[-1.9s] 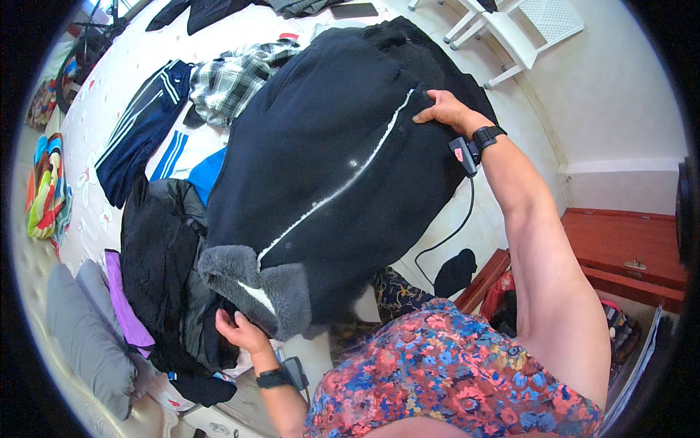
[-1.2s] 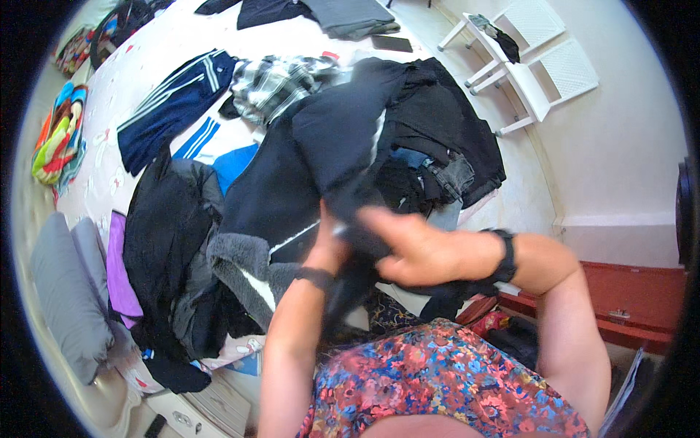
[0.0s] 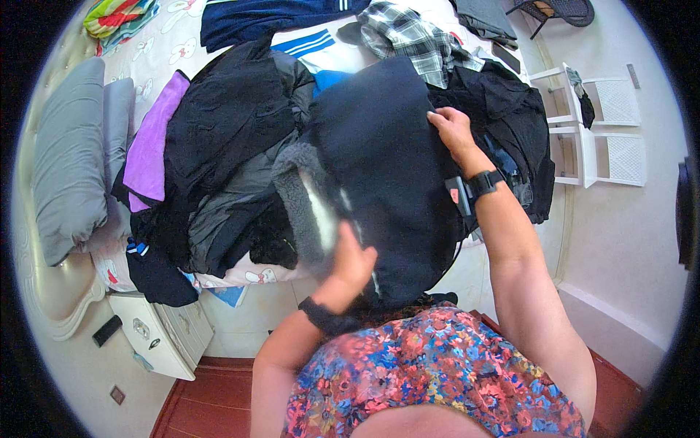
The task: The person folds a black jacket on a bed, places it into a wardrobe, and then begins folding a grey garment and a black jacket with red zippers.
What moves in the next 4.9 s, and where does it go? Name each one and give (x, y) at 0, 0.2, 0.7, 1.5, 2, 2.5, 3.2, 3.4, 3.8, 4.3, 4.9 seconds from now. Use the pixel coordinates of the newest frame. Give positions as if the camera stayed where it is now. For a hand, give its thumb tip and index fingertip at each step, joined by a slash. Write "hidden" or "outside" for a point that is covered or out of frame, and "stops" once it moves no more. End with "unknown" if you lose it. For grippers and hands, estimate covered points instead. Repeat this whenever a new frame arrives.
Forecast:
black jacket with grey fur collar: (377, 181) (379, 183) (383, 181) (392, 174) (384, 177) (430, 209) (532, 267) (543, 297) (571, 329) (581, 356) (589, 397)
left hand: (375, 248)/(354, 219) (374, 249)/(367, 217) (380, 252)/(390, 225) (302, 157)/(292, 141) (303, 212)/(300, 210) (332, 218)/(338, 186) (494, 213)/(495, 198) (531, 242)/(536, 232) (580, 263)/(577, 260) (592, 291)/(589, 286) (618, 325)/(618, 323)
right hand: (429, 115)/(433, 111) (424, 114)/(424, 93) (424, 88)/(425, 74) (448, 171)/(448, 147) (444, 203)/(436, 177) (472, 234)/(477, 199) (542, 305)/(560, 284) (549, 327)/(565, 311) (572, 358)/(587, 345) (594, 380)/(607, 367) (600, 421)/(612, 410)

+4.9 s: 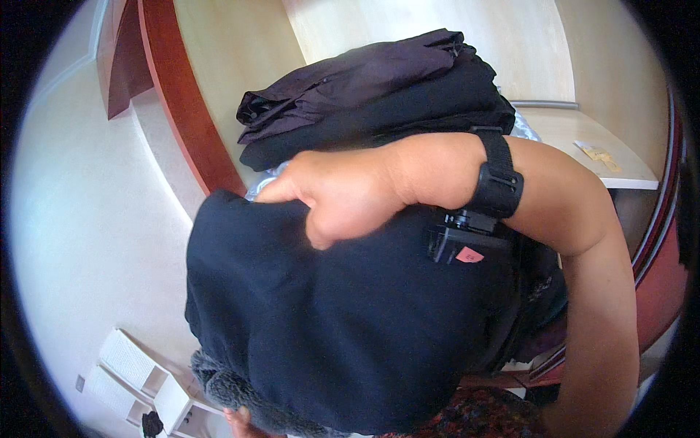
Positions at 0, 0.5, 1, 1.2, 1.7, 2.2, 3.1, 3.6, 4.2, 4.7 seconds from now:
black jacket with grey fur collar: (334, 318) (297, 266) (303, 56) (334, 88) (337, 91) (343, 70) (395, 51) (336, 68) (263, 158) (232, 155)
left hand: (240, 409)/(234, 386) (209, 362)/(206, 337) (225, 93)/(222, 89) (252, 90)/(261, 82) (241, 80)/(262, 73) (244, 59)/(271, 43) (342, 91)/(326, 72) (234, 100)/(250, 82) (203, 185)/(217, 166) (199, 188)/(210, 174)
right hand: (318, 235)/(267, 225) (257, 169)/(228, 163) outside (366, 24)/(366, 26) (314, 47)/(308, 22) (325, 42)/(309, 35) outside (402, 14)/(388, 2) (366, 68)/(343, 49) (287, 36)/(278, 39)

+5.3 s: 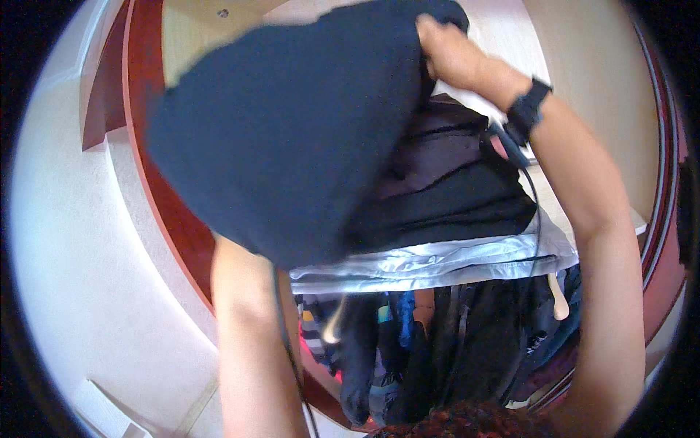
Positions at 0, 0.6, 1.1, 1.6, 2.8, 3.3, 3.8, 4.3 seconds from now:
black jacket with grey fur collar: (295, 126) (361, 173) (331, 151) (367, 69) (331, 143) (467, 147) (389, 94) (373, 116)
right hand: (421, 58)/(412, 49) (479, 135)/(442, 91) (407, 185)/(359, 169) (395, 12)/(385, 16) (346, 182)/(330, 151) (471, 240)/(457, 214) (358, 123)/(343, 110) (371, 129)/(354, 114)

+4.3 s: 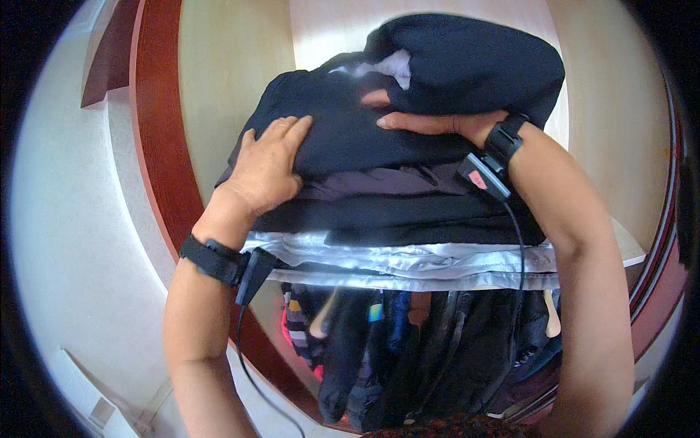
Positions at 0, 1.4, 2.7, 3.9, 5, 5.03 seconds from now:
black jacket with grey fur collar: (388, 109) (377, 122) (361, 141) (374, 166) (413, 154) (405, 158)
left hand: (288, 166)/(308, 118) (277, 113)/(270, 91) (294, 141)/(282, 131) (347, 133)/(341, 128) (322, 128)/(311, 137) (324, 132)/(313, 139)
right hand: (383, 122)/(367, 104) (427, 105)/(427, 90) (376, 122)/(373, 112) (402, 123)/(397, 118) (451, 139)/(444, 132) (452, 141)/(445, 135)

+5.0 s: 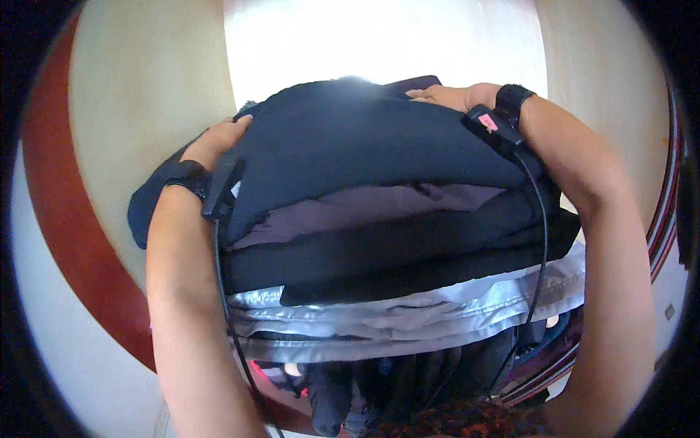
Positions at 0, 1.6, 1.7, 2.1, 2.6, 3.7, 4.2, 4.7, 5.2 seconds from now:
left hand: (249, 118)/(237, 129) outside outside outside outside outside outside unknown

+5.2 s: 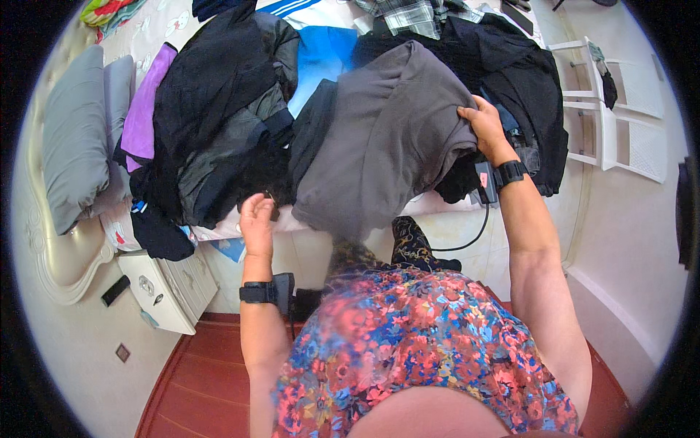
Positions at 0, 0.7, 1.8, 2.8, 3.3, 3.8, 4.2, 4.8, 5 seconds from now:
grey garment: (388, 137) (377, 151) (359, 140) (324, 110) (324, 110) (324, 110) (324, 110) hidden hidden
dark grey jacket with brown fur lining: (235, 142) (235, 142) (235, 142) (235, 142) (246, 164) (216, 162) (162, 144) (305, 135) (323, 138)
thin black garment: (213, 82) (213, 82) (213, 82) (213, 82) (213, 82) (213, 82) (183, 76) (205, 22) (205, 22)
left hand: (272, 208)/(267, 196) (341, 234)/(341, 227) (339, 240)/(331, 225) (216, 230)/(215, 229) (228, 223)/(226, 215) (198, 215)/(204, 207) (156, 233)/(162, 216) (240, 234)/(241, 214) (236, 230)/(241, 220)
right hand: (457, 107)/(456, 95) (453, 101)/(452, 95) (474, 124)/(474, 99) (356, 158)/(354, 149) (295, 112)/(318, 99) (265, 103)/(267, 96) (228, 76)/(229, 61) (450, 183)/(457, 166) (446, 189)/(450, 178)

